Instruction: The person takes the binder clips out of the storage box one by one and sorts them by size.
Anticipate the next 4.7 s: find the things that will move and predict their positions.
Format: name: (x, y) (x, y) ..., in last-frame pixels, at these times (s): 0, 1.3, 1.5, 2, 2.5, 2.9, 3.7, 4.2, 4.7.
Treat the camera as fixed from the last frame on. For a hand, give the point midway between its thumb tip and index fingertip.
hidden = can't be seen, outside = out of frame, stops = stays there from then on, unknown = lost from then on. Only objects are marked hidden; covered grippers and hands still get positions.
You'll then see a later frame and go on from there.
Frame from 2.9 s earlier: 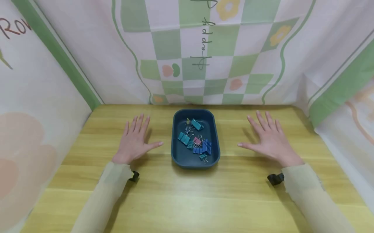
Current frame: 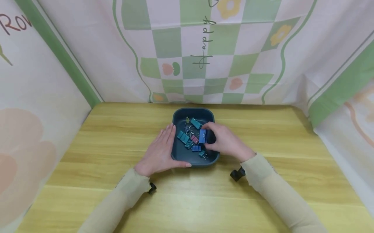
large blue binder clip: (202, 136) (237, 104) (235, 113) (231, 124) stops
right hand: (211, 137) (244, 106) (241, 114) (239, 125) (240, 123) (244, 119) (234, 101) (210, 118) (195, 132)

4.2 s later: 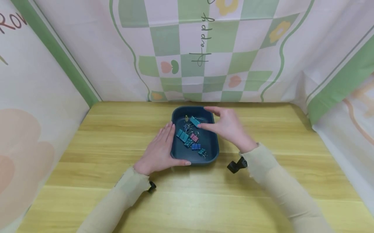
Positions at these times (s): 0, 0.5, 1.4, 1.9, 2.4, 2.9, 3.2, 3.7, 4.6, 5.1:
large teal binder clip: (182, 135) (182, 135) (182, 135) (183, 134) (183, 136) (184, 131) (189, 120) (216, 103) (255, 105) (253, 119)
right hand: (209, 117) (194, 130) (192, 140) (193, 139) (194, 141) (195, 134) (201, 125) (229, 108) (267, 109) (264, 120)

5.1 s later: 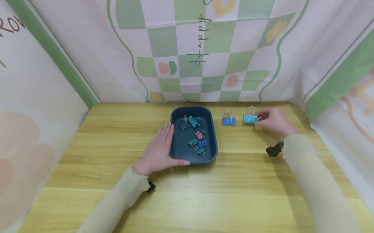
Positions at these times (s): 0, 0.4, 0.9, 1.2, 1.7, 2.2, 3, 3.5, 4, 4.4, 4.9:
large teal binder clip: (193, 122) (193, 122) (193, 122) (193, 122) (193, 122) (193, 122) (193, 122) (192, 121) (188, 125) (188, 125) (188, 132)
right hand: (262, 120) (261, 122) (263, 115) (263, 105) (246, 99) (221, 109) (203, 121) (198, 120) stops

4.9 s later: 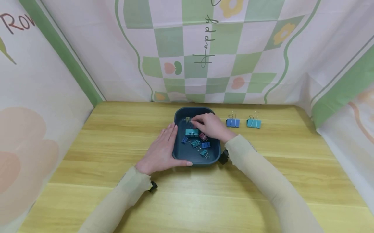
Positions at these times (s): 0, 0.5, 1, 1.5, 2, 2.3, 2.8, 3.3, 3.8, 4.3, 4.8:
large teal binder clip: (192, 133) (190, 130) (190, 132) (192, 127) (214, 106) (238, 101) (270, 104) (277, 120) (276, 125) stops
right hand: (199, 122) (201, 125) (201, 134) (202, 129) (225, 108) (249, 102) (279, 105) (285, 121) (284, 125) (285, 122) (280, 103)

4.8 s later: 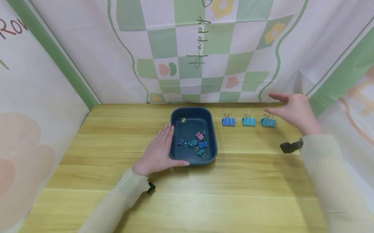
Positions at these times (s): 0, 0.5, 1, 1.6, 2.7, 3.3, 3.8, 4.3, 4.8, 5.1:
medium teal binder clip: (193, 144) (193, 144) (193, 144) (193, 144) (191, 145) (191, 150) (191, 149) (191, 150) (194, 140) (202, 132)
right hand: (274, 101) (245, 105) (220, 120) (203, 140) (200, 145) (197, 138) (198, 150) (198, 152) (201, 143) (209, 135)

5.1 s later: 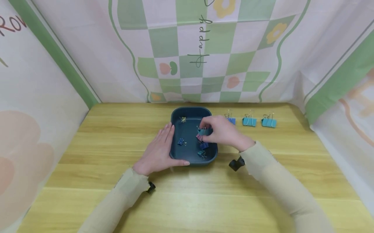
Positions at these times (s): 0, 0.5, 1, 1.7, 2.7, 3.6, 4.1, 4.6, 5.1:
medium teal binder clip: (202, 131) (223, 116) (235, 109) (236, 117) (230, 135) stops
right hand: (209, 134) (231, 118) (244, 111) (245, 118) (238, 135) (230, 122) (212, 139) (210, 143) (211, 145)

